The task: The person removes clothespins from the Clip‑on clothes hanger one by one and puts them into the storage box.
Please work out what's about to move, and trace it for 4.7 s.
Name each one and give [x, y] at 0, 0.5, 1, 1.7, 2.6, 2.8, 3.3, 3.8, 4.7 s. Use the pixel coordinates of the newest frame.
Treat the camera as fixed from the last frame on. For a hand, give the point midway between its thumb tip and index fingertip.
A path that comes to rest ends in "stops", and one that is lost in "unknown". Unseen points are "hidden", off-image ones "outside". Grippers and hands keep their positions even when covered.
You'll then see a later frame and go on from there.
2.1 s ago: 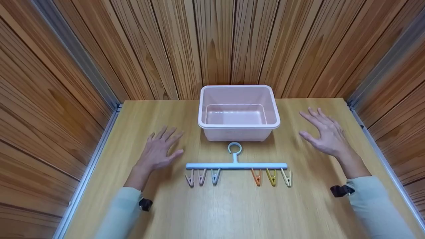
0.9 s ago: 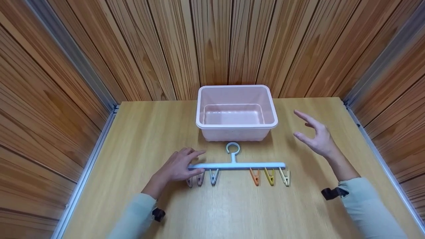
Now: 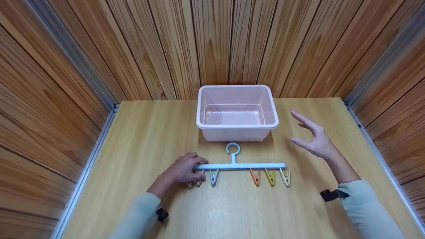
light blue clip hanger: [234, 166] [233, 167] [232, 168] [228, 163] [227, 160] [225, 158] [224, 156] [222, 149] [218, 134]
cream clothespin: [286, 179] [285, 177] [285, 177] [279, 171] [275, 168] [275, 165] [277, 160] [279, 152] [280, 130]
yellow clothespin: [270, 178] [270, 177] [270, 177] [264, 173] [259, 169] [258, 166] [259, 162] [261, 154] [259, 134]
orange clothespin: [256, 178] [255, 179] [254, 179] [250, 174] [243, 171] [241, 167] [242, 164] [242, 156] [240, 138]
left hand: [210, 170] [210, 174] [209, 174] [209, 167] [203, 164] [201, 162] [199, 161] [196, 155] [191, 143]

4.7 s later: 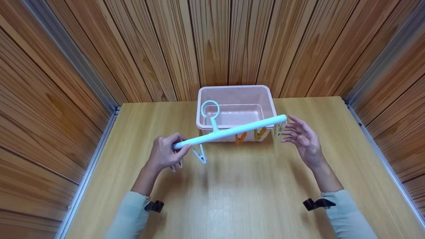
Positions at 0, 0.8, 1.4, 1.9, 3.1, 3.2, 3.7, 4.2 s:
light blue clip hanger: [218, 135] [220, 131] [221, 132] [223, 133] [227, 135] [228, 136] [225, 136] [220, 138]
cream clothespin: [280, 129] [285, 124] [285, 124] [288, 125] [293, 124] [294, 124] [297, 123] [298, 125]
yellow clothespin: [259, 134] [265, 129] [264, 129] [266, 131] [271, 129] [272, 129] [268, 131] [262, 138]
orange clothespin: [240, 138] [244, 133] [244, 134] [246, 135] [250, 137] [251, 137] [248, 138] [242, 142]
left hand: [192, 144] [194, 141] [194, 142] [197, 143] [203, 146] [203, 146] [202, 146] [196, 147]
right hand: [295, 126] [290, 125] [286, 123] [285, 128] [288, 128] [288, 128] [289, 126] [291, 132]

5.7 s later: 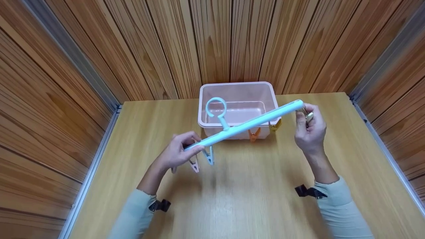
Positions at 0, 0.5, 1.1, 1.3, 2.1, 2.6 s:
light blue clip hanger: [228, 133] [228, 130] [221, 120] [218, 118] [215, 115] [216, 115]
cream clothespin: [307, 114] [304, 113] [301, 114] [297, 114] [272, 87] [257, 76]
yellow clothespin: [276, 125] [275, 123] [268, 110] [266, 106] [263, 103] [264, 102]
orange clothespin: [254, 135] [254, 133] [248, 121] [245, 119] [243, 116] [244, 115]
left hand: [206, 147] [206, 143] [200, 137] [198, 136] stops
right hand: [299, 111] [297, 110] [296, 112] [292, 112] [268, 86] [255, 78]

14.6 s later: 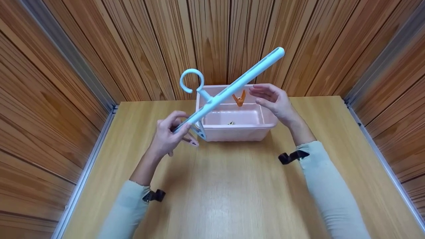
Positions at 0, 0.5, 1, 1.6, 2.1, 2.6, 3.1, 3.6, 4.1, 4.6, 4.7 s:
light blue clip hanger: hidden [213, 99] [221, 100] [231, 109] [234, 113] [237, 116] [236, 118] stops
orange clothespin: hidden [239, 96] [249, 98] [258, 108] [260, 112] [263, 114] [265, 113] [268, 115] stops

